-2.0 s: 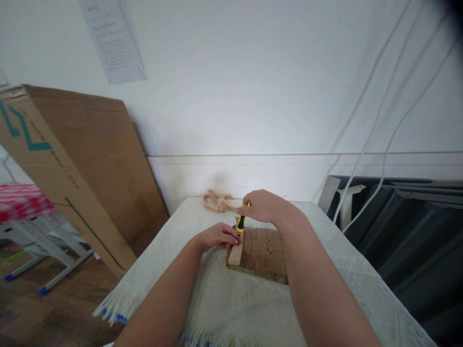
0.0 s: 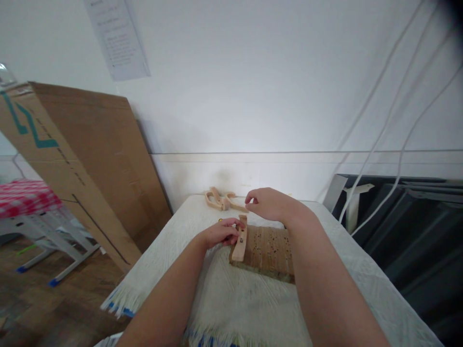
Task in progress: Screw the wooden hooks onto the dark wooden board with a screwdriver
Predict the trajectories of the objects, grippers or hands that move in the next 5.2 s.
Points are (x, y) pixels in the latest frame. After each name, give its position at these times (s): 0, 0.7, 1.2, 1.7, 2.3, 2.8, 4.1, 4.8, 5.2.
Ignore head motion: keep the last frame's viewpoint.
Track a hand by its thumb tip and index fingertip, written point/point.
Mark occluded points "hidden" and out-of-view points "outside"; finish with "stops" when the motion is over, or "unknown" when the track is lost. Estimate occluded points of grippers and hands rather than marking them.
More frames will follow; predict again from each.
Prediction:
yellow and black screwdriver: (224, 222) (227, 230) (219, 207) (235, 221) (240, 221) (243, 221) (245, 223) (241, 224) (241, 220)
left hand: (239, 235)/(245, 230) (225, 235)/(229, 229) (218, 214)/(225, 206) (233, 223)/(244, 218) (232, 230)/(238, 231) (243, 244)/(245, 244) stops
right hand: (249, 205)/(246, 206) (249, 204)/(246, 205) (238, 203)/(238, 199) (234, 212)/(227, 209) (241, 210)/(242, 210) (244, 210)/(242, 210) (246, 209)/(249, 211) (239, 213)/(241, 211) (232, 210)/(237, 209)

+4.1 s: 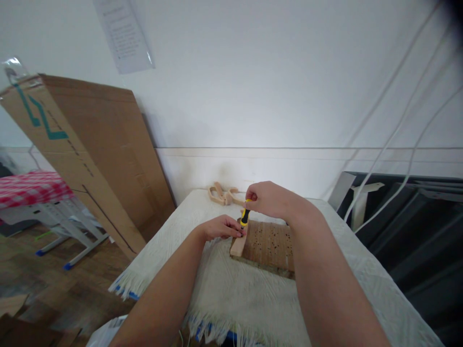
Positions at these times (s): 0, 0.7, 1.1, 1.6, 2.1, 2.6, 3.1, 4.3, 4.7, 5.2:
yellow and black screwdriver: (245, 216) (241, 218) (241, 213) (241, 213) (240, 215) (244, 212) (241, 212) (253, 211) (254, 211) (252, 208)
right hand: (248, 203)/(250, 205) (240, 207)/(242, 206) (233, 203)/(239, 203) (237, 203)/(237, 201) (234, 203)/(237, 204) (246, 201)/(239, 200) (237, 201)/(237, 203) (245, 222)/(244, 219) stops

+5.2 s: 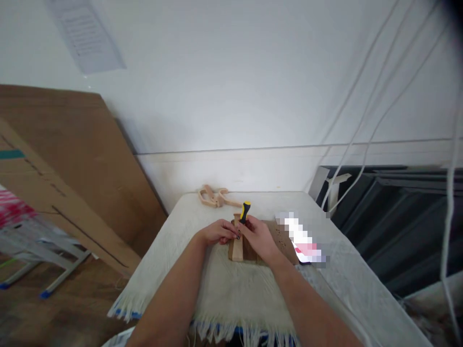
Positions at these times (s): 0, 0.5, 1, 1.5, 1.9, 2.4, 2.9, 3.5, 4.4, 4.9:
yellow and black screwdriver: (245, 213) (241, 216) (240, 217) (237, 216) (238, 215) (235, 215) (242, 216) (233, 215) (240, 216) (239, 215)

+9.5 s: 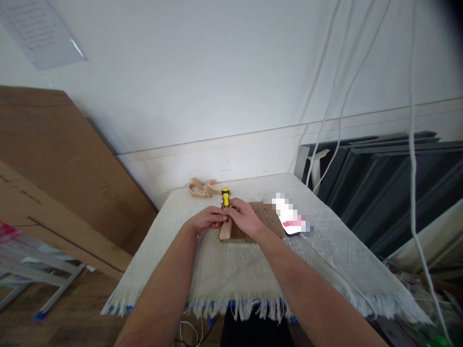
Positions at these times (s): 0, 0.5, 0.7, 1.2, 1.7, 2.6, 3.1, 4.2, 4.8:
yellow and black screwdriver: (226, 199) (228, 199) (229, 201) (229, 199) (228, 200) (237, 196) (236, 199) (235, 199) (243, 195)
left hand: (227, 219)/(225, 223) (227, 219)/(225, 222) (227, 219)/(223, 223) (227, 220)/(226, 222) (226, 219)/(224, 222) (216, 207)/(212, 201) (209, 210)/(211, 210) (207, 203)/(206, 198) (191, 197)/(195, 194)
right hand: (224, 208)/(225, 210) (222, 209)/(226, 211) (221, 212)/(226, 211) (222, 210)/(222, 213) (221, 212)/(229, 211) (229, 203)/(229, 207) (227, 205)/(229, 210) (226, 206)/(228, 211) (233, 201)/(233, 205)

